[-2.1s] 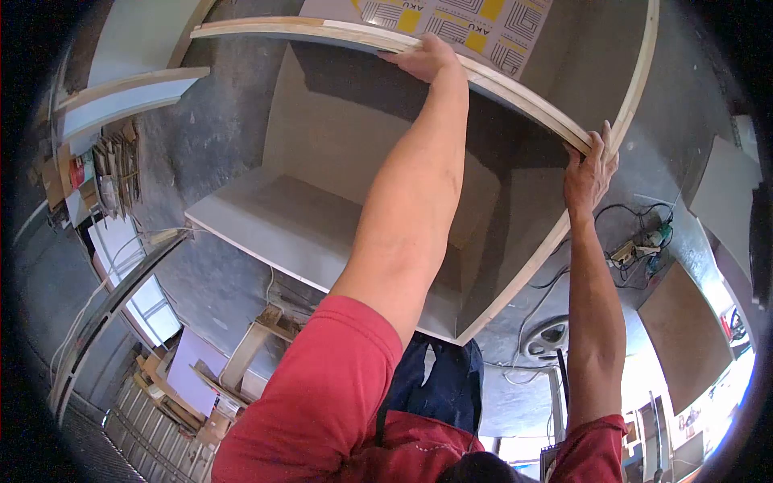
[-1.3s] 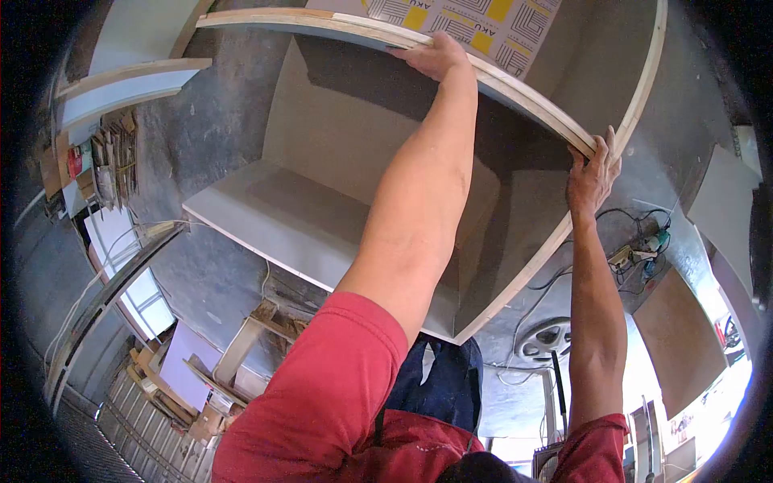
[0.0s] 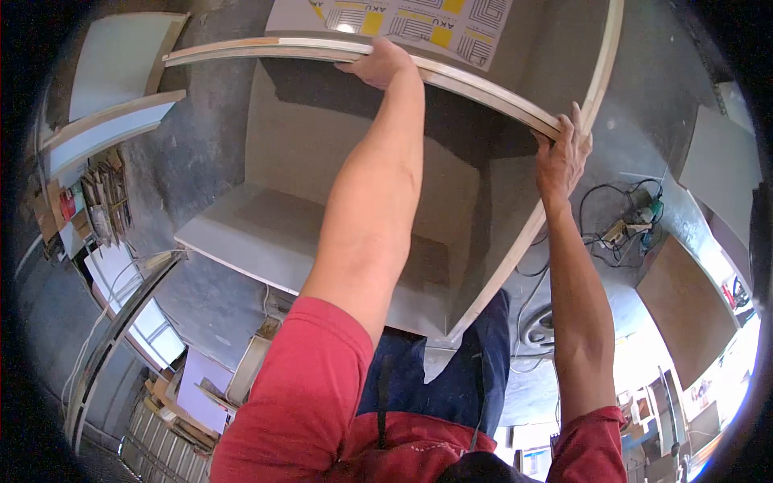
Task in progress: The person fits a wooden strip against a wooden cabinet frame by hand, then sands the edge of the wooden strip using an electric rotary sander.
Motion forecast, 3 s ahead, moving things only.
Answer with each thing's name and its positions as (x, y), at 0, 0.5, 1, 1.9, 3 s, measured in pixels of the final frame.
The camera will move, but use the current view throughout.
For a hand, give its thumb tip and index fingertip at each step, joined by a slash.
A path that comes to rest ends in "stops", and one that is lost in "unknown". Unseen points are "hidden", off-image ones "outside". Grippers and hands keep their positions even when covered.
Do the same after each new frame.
light bare wooden strip: (380, 59) (373, 83) (392, 74) (455, 76) (455, 76)
left hand: (378, 43)/(338, 63) (344, 54)/(309, 72) (357, 62)/(353, 51) (440, 178)/(434, 171) (473, 404)/(473, 398)
right hand: (541, 134)/(561, 116) (535, 132)/(558, 113) (580, 185)/(601, 158) (622, 202)/(614, 193) (488, 352)/(488, 337)

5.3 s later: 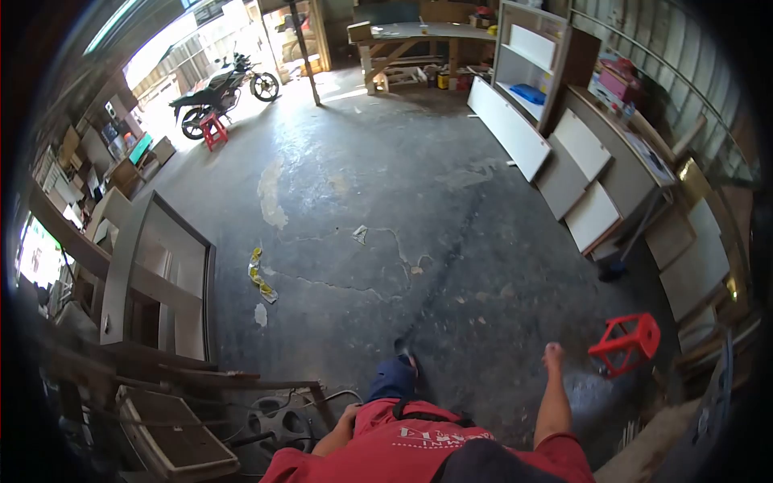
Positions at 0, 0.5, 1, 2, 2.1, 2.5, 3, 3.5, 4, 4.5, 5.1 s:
gray laminated wooden strip: hidden hidden (375, 33) (375, 33) (375, 33) (375, 33) (375, 33) (377, 25) (376, 26) (365, 27) (345, 45)
left hand: (369, 410)/(370, 403) (355, 246)/(354, 246) (385, 175)/(386, 177) (372, 93)/(372, 96) (378, 90)/(377, 93) (372, 76)/(371, 79) (379, 35)/(372, 35) (383, 30)/(377, 26) (383, 20)/(379, 18) (387, 32)/(383, 32) (392, 55)/(391, 67)
right hand: (546, 346)/(545, 347) (470, 299)/(472, 300) (482, 169)/(485, 172) (438, 107)/(441, 111) (437, 91)/(439, 94) (414, 43)/(414, 43) (389, 38)/(388, 40) (384, 30)/(382, 35) (379, 19)/(375, 22) (369, 18)/(364, 19) (364, 25)/(364, 27)

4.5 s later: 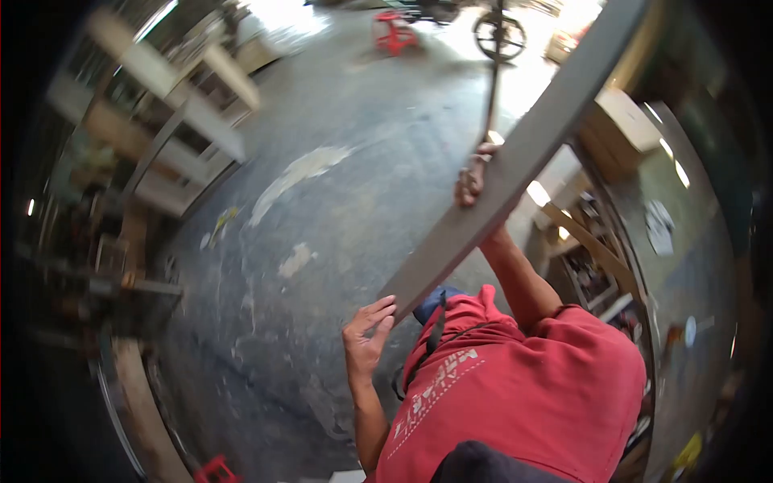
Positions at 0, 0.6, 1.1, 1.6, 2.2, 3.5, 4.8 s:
gray laminated wooden strip: (513, 169) (195, 244) (144, 271) (137, 296) (104, 326) (107, 340) (115, 336)
left hand: (396, 319)/(391, 300) (222, 352)/(220, 347) (177, 359)/(182, 356) (149, 351)/(151, 349) (112, 360)/(113, 362) (103, 336)/(105, 342) (103, 327)/(102, 334)
right hand: (517, 170)/(480, 149) (144, 295)/(142, 297) (119, 324)/(129, 330) (107, 327)/(112, 331) (102, 347)/(104, 352) (114, 310)/(116, 307) (102, 311)/(103, 311)

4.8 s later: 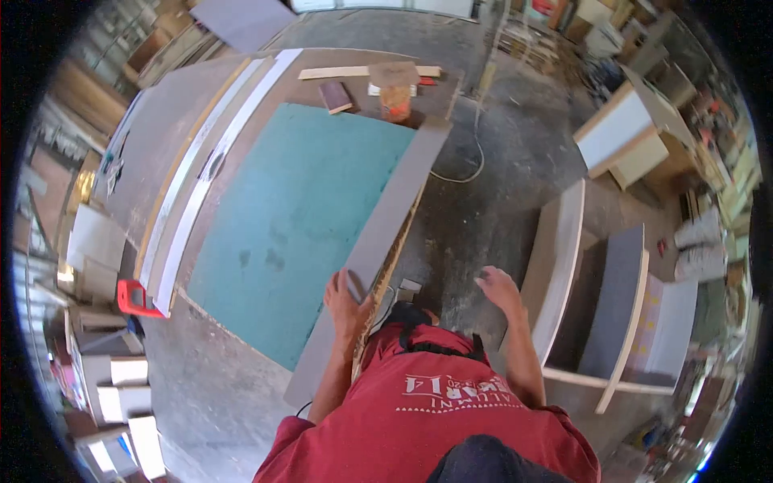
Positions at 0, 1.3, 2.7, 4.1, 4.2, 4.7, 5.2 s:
gray laminated wooden strip: (372, 248) (347, 273) stops
left hand: (367, 297)/(342, 270) (517, 299)/(519, 301) (516, 382)/(517, 381) (505, 411)/(503, 406) (515, 416)/(513, 416) (538, 429)/(537, 425) (503, 480)/(499, 476)
right hand: (477, 280)/(484, 270) (358, 107)/(372, 86) outside outside outside outside outside

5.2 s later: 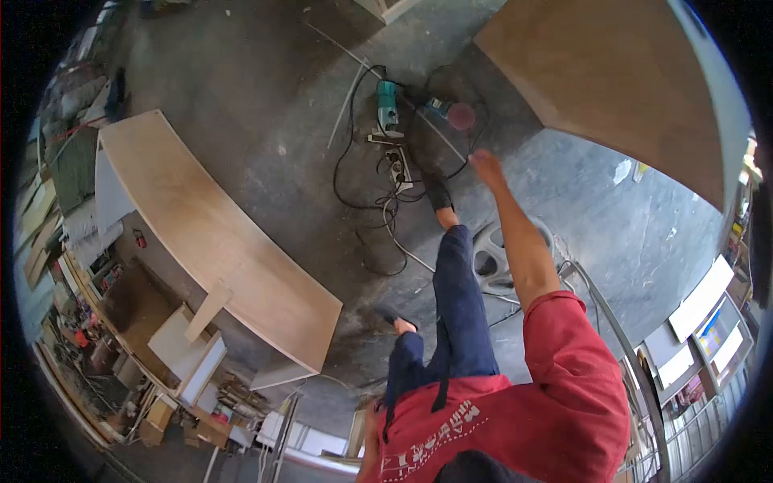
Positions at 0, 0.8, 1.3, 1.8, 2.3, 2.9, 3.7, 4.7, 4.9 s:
teal electric rotary sander: (447, 111) (433, 120) (444, 334) outside outside outside outside outside outside
left hand: (383, 403)/(386, 399) (375, 410)/(376, 406) (323, 360)/(321, 354) outside/(417, 480) outside outside outside outside/(342, 482) (338, 481)/(339, 481)
right hand: (467, 157)/(473, 154) (438, 135)/(449, 127) (449, 350)/(464, 342) outside outside outside outside outside outside

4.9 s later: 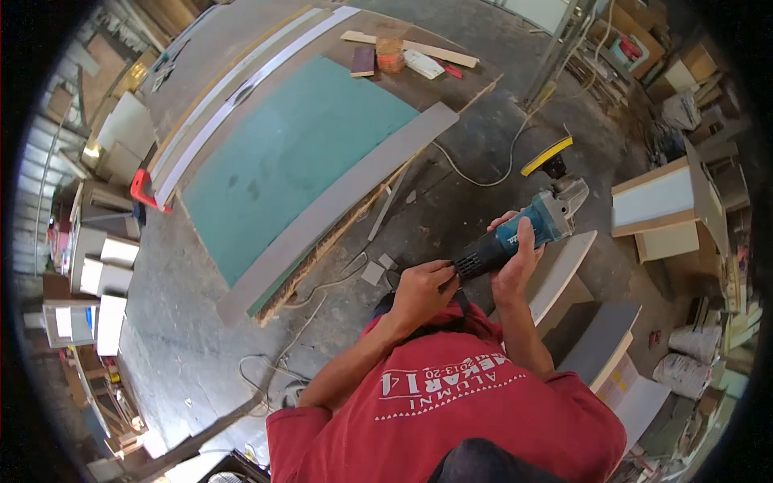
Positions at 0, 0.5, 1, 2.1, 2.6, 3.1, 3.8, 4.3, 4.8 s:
gray laminated wooden strip: (332, 202) (332, 202) (340, 213) (346, 252) (346, 250) (346, 250) (348, 250) (348, 251) (334, 243)
teal electric rotary sander: (527, 227) (580, 218) (574, 144) (498, 160) (496, 162) (495, 163) (492, 159) (488, 154) (501, 152)
left hand: (455, 281)/(452, 274) (462, 157)/(462, 135) (450, 133)/(451, 116) (418, 187)/(403, 153) (419, 185)/(405, 153) (418, 183)/(405, 151) (418, 183)/(404, 151) (418, 182)/(405, 149) (405, 162)/(399, 155)
right hand: (523, 219)/(519, 214) (594, 203)/(587, 207) (572, 133)/(568, 142) (491, 147)/(488, 164) (490, 151)/(488, 169) (491, 152)/(491, 170) (486, 147)/(485, 166) (482, 143)/(482, 160) (500, 141)/(493, 158)

